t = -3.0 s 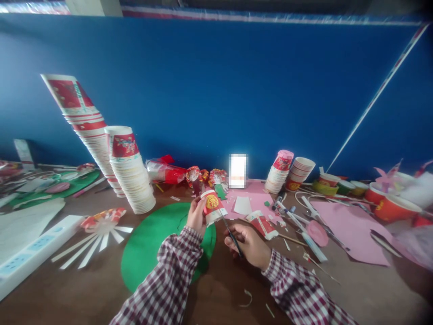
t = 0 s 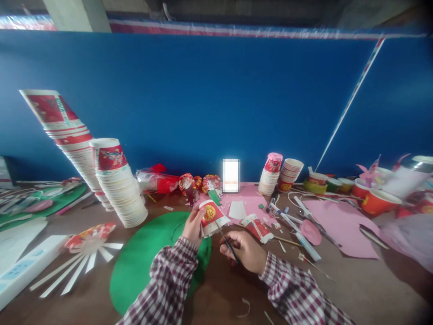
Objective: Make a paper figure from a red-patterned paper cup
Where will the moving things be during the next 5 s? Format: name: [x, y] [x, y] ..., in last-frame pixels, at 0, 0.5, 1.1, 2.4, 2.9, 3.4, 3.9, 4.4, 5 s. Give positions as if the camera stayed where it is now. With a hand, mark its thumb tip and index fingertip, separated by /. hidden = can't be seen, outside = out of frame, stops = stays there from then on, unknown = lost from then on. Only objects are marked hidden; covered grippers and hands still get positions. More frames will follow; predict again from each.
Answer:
black-handled scissors: [226, 242] [229, 242] [229, 239] [231, 236] [233, 233] [231, 233] [231, 233] [231, 236] [228, 237]
left hand: [208, 208]/[207, 206] [207, 208]/[206, 207] [208, 209]/[209, 209] [208, 210]/[210, 211] [209, 210]/[212, 210] [210, 210]/[212, 211] [210, 210]/[212, 210] [206, 207]/[209, 207] [198, 203]/[202, 204]
right hand: [221, 250]/[222, 247] [221, 247]/[221, 245] [222, 247]/[222, 247] [227, 241]/[227, 246] [229, 237]/[228, 244] [227, 239]/[231, 247] [228, 237]/[226, 243] [228, 237]/[223, 245] [226, 241]/[223, 247]

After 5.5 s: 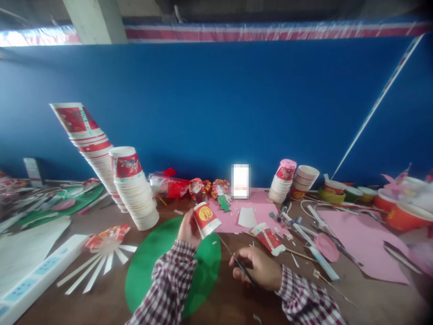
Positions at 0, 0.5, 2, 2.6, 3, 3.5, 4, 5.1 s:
red-patterned paper cup piece with gold emblem: [206, 218] [213, 222] [217, 225] [217, 225] [217, 225] [221, 228] [222, 228] [225, 232]
black-handled scissors: [236, 260] [237, 258] [237, 257] [237, 255] [238, 255] [240, 255] stops
left hand: [196, 209]/[203, 207] [202, 212]/[208, 210] [210, 214]/[214, 213] [208, 213]/[212, 211] [208, 213]/[211, 210] [213, 216]/[213, 213] [214, 215]/[215, 214] [219, 218]/[219, 219]
right hand: [233, 274]/[232, 269] [231, 268]/[231, 263] [232, 269]/[232, 262] [232, 264]/[233, 261] [232, 263]/[232, 260] [234, 260]/[233, 259] [234, 259]/[234, 259] [235, 261]/[236, 261]

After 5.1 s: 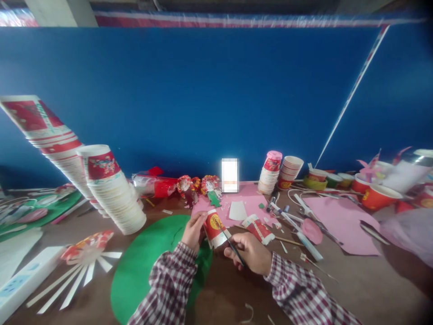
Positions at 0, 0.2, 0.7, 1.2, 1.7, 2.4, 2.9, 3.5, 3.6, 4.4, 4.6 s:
right hand: [225, 254]/[226, 255] [224, 252]/[227, 254] [227, 247]/[225, 254] [228, 247]/[228, 252] [229, 248]/[230, 253] [227, 248]/[228, 251] [229, 245]/[230, 251] [227, 249]/[229, 252] [226, 248]/[228, 251] [227, 253]/[227, 255] [227, 248]/[227, 252]

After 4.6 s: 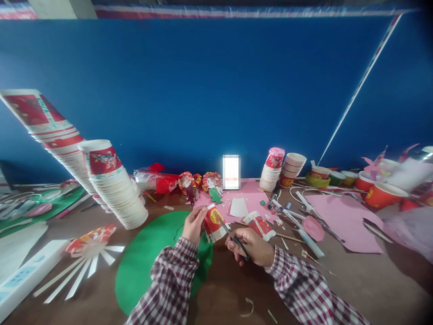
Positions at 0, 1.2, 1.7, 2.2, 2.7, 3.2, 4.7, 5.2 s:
red-patterned paper cup piece with gold emblem: [214, 222] [216, 221] [221, 227] [208, 217] [195, 213] [207, 217] [208, 218] [210, 220]
black-handled scissors: [233, 237] [240, 226] [242, 222] [239, 227] [229, 254] [230, 246] stops
left hand: [207, 209]/[207, 208] [207, 210]/[208, 207] [214, 212]/[216, 211] [199, 204]/[206, 203] [184, 200]/[193, 199] [197, 204]/[202, 202] [199, 205]/[200, 203] [203, 206]/[205, 206]
right hand: [228, 243]/[228, 247] [234, 231]/[236, 236] [239, 227]/[232, 221] [236, 235]/[230, 229] [224, 271]/[224, 262] [225, 255]/[224, 252] [225, 252]/[226, 250] [225, 251]/[224, 249]

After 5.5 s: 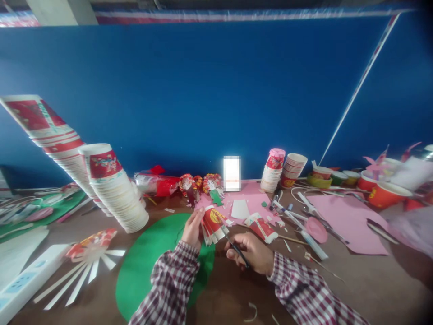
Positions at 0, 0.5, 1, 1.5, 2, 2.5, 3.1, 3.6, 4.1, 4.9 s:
red-patterned paper cup piece with gold emblem: [213, 224] [213, 224] [217, 225] [218, 226] [219, 228] [204, 218] [205, 218] [209, 220] stops
left hand: [205, 209]/[208, 211] [205, 209]/[207, 210] [210, 212]/[210, 212] [210, 212]/[211, 212] [212, 212]/[213, 213] [194, 205]/[197, 206] [195, 206]/[197, 205] [199, 208]/[201, 206] stops
right hand: [227, 254]/[227, 253] [226, 254]/[228, 253] [227, 253]/[230, 253] [227, 250]/[226, 252] [226, 249]/[229, 252] [225, 255]/[226, 254] [225, 263]/[222, 257] [225, 262]/[223, 256] [225, 257]/[226, 257] [224, 259]/[226, 257]

